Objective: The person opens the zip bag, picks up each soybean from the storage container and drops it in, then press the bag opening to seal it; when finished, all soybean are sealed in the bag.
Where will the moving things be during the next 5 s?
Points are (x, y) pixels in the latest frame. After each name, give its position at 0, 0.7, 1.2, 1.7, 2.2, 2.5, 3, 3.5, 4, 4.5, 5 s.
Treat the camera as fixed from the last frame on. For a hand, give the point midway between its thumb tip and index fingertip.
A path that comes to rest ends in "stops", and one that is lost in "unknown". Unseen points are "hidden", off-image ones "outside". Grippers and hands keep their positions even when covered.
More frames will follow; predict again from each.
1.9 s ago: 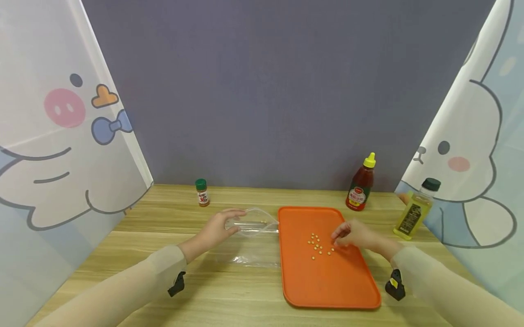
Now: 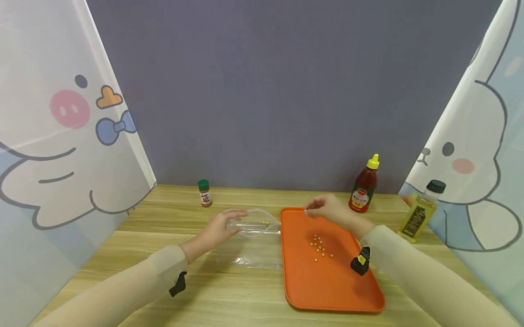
soybean: (306, 212) (263, 209) hidden hidden hidden hidden hidden hidden hidden hidden hidden
soybean: (332, 255) (332, 255) (332, 255) (332, 255) (332, 255) (332, 255) (332, 255) (330, 255) (331, 252) (310, 227) (275, 215)
right hand: (305, 214) (261, 212) (261, 210) (288, 211) (317, 227) (328, 242) (331, 255) (331, 259) (332, 255) (311, 229) (274, 219)

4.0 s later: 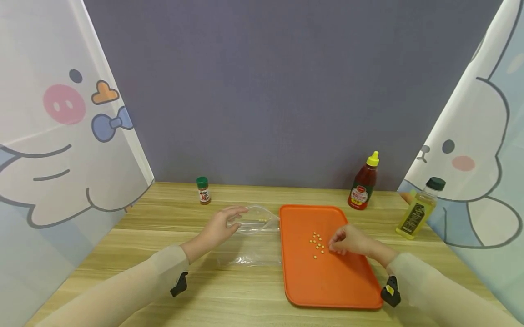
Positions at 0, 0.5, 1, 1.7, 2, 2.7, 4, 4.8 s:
soybean: (331, 250) (310, 225) (275, 213) (260, 208) hidden hidden hidden hidden
soybean: (318, 235) (318, 235) (318, 235) (318, 235) (318, 235) (318, 235) (316, 215) (273, 207)
right hand: (332, 252) (311, 227) (274, 217) (260, 212) (281, 208) (317, 232) (316, 218) (272, 209)

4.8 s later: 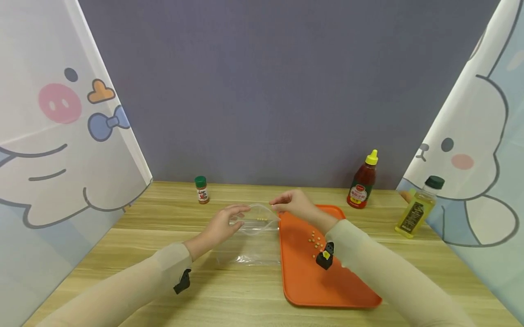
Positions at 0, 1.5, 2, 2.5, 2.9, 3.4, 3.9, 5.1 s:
soybean: (313, 236) (313, 236) (313, 236) (313, 236) (316, 229) (311, 213) (294, 204) hidden
right hand: (270, 209) (305, 218) (315, 234) (315, 238) (316, 233) (310, 215) (293, 207) (272, 209)

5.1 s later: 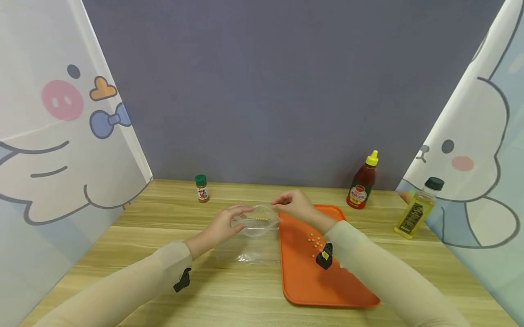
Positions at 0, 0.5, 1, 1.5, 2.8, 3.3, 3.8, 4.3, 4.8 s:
soybean: (318, 238) (318, 238) (318, 238) (318, 238) (289, 208) (261, 207) hidden hidden hidden
right hand: (272, 209) (298, 214) (315, 232) (320, 245) (288, 211) (260, 212) (268, 210) (293, 214) (309, 229)

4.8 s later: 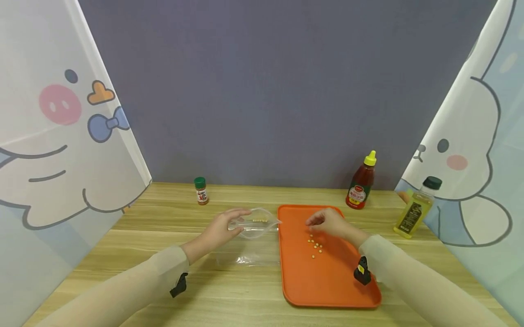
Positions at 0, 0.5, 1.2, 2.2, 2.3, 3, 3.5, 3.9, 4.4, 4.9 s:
soybean: (311, 236) (311, 236) (311, 229) (267, 211) (264, 211) hidden hidden hidden hidden hidden
right hand: (309, 230) (312, 240) (311, 233) (265, 215) (261, 215) (273, 214) (295, 223) (305, 241) (309, 248) (309, 247)

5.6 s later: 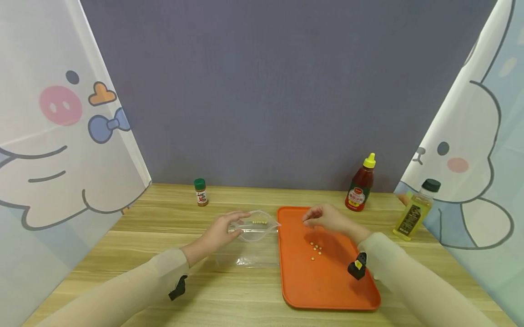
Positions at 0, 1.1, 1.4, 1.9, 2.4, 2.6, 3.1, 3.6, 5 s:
soybean: (305, 223) (258, 212) hidden hidden hidden hidden hidden hidden hidden
soybean: (312, 243) (312, 243) (312, 243) (312, 243) (312, 243) (312, 243) (310, 243) (312, 242) (278, 212)
right hand: (305, 227) (257, 215) (258, 216) (282, 221) (305, 234) (309, 240) (310, 247) (312, 247) (276, 215)

